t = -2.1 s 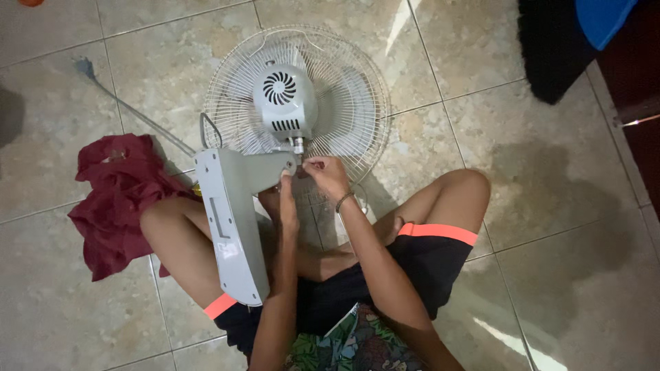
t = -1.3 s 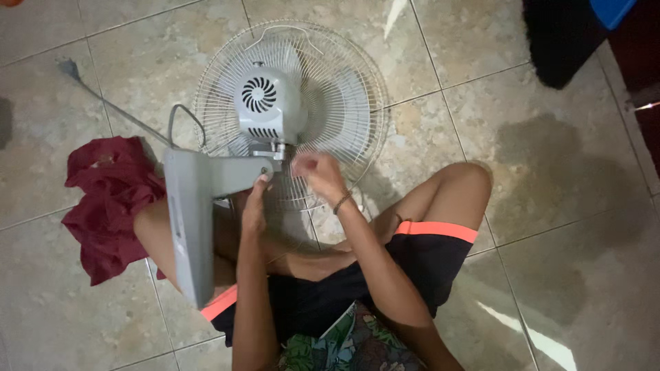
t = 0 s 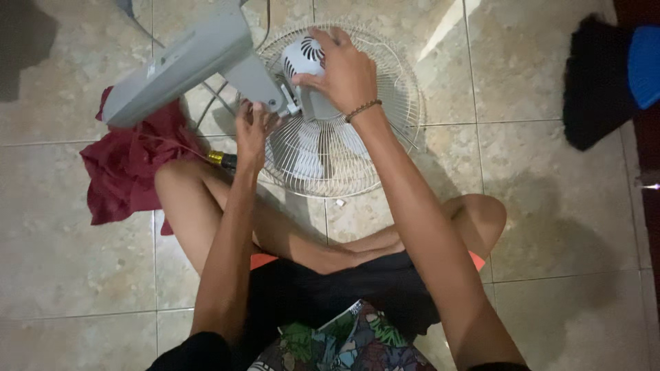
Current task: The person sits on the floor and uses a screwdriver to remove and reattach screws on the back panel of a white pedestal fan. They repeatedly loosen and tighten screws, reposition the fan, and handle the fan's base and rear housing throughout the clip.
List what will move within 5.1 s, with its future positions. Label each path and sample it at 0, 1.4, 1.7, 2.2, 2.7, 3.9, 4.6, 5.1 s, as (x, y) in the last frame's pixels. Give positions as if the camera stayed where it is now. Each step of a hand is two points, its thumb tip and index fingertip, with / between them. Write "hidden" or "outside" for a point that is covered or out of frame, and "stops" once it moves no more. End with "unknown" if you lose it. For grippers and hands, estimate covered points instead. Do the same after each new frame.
white electric fan: (297, 91) (300, 88) (299, 87) (300, 87) (298, 87) (317, 102) (324, 90) (333, 97)
left hand: (256, 100)/(257, 96) (287, 112)/(265, 96) (296, 108)/(280, 99) (297, 105)/(274, 96) (296, 107)/(274, 98) (346, 69)/(352, 5) (325, 60)/(350, 12) (326, 73)/(351, 29)
right hand: (294, 82)/(313, 27) (299, 95)/(314, 29) (302, 95)/(314, 28) (304, 96)/(311, 29) (303, 96)/(311, 30) (330, 110)/(347, 47) (362, 103)/(384, 62) (326, 203)/(329, 205)

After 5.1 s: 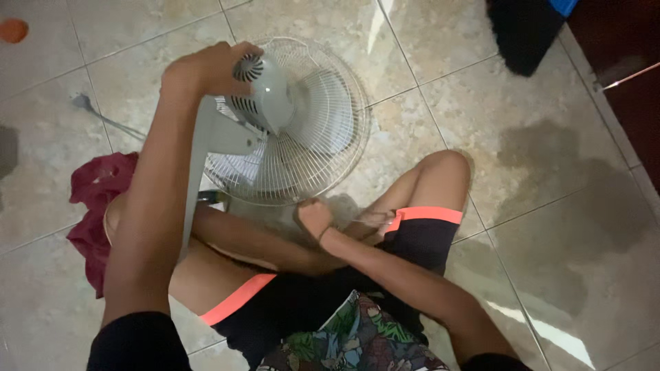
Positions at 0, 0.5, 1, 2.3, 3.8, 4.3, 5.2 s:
red-handled screwdriver: (332, 214) (336, 221) (297, 144) (280, 145) (278, 146) stops
left hand: (247, 96)/(257, 49) (235, 87)/(239, 48) (236, 89)/(247, 49) (246, 95)/(249, 54) (246, 95)/(253, 53) stops
right hand: (304, 213)/(307, 214) (301, 215)/(304, 214) (281, 150)/(281, 149) (265, 146)/(265, 146) stops

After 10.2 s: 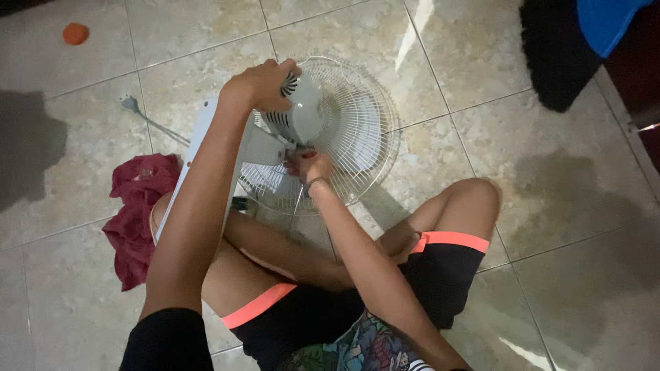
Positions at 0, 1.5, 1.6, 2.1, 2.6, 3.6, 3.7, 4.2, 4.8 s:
red-handled screwdriver: (307, 162) (311, 163) (311, 162) (313, 200) (310, 166) (312, 164) (312, 164) (315, 165) (383, 173)
left hand: (285, 111)/(295, 72) (280, 113)/(292, 73) (281, 113)/(292, 71) (316, 150)/(315, 130) (285, 162)/(272, 156) (290, 159)/(273, 154) (289, 159)/(272, 154) (291, 161)/(272, 155) (291, 162)/(277, 156)
right hand: (292, 154)/(292, 158) (296, 157)/(295, 154) (296, 158)/(294, 154) (301, 156)/(297, 152) (296, 157)/(296, 151) (302, 159)/(300, 160) (300, 160)/(299, 162) (303, 155)/(305, 160) (389, 145)/(371, 160)

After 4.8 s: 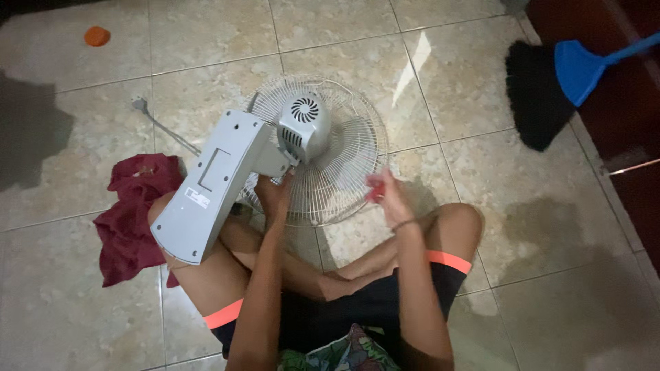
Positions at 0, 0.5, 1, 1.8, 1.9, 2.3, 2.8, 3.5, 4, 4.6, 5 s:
red-handled screwdriver: (377, 193) (379, 219) (346, 210) (337, 206) (337, 206) (337, 207) (343, 197) (344, 193) stops
left hand: (291, 173)/(278, 166) (291, 171)/(278, 166) (291, 170)/(278, 166) (291, 170)/(278, 166) (291, 171)/(278, 166) (290, 171)/(276, 165) (288, 172)/(278, 167) (288, 171)/(277, 165) (289, 172)/(277, 164) (356, 104)/(357, 76) (311, 128)/(322, 99)
right hand: (386, 168)/(367, 179) (386, 219)/(374, 216) (355, 219)/(352, 221) (348, 212)/(343, 217) (347, 212)/(341, 218) (348, 208)/(341, 216) (347, 201)/(352, 204) (345, 196)/(350, 199) (349, 198)/(353, 194) stops

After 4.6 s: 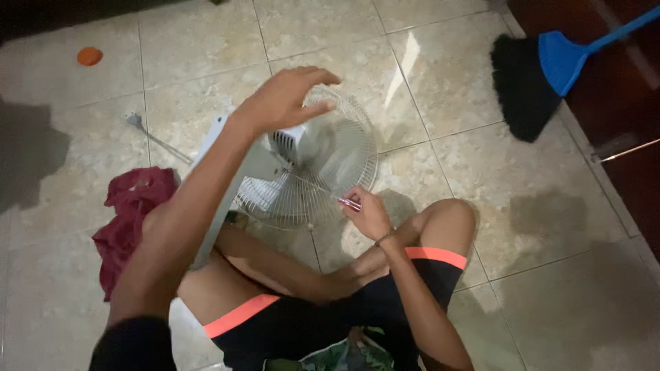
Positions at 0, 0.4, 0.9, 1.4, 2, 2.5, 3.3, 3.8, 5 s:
left hand: (330, 110)/(332, 85) (298, 139)/(307, 110) (297, 134)/(296, 103) (297, 135)/(297, 102) (298, 131)/(294, 106) stops

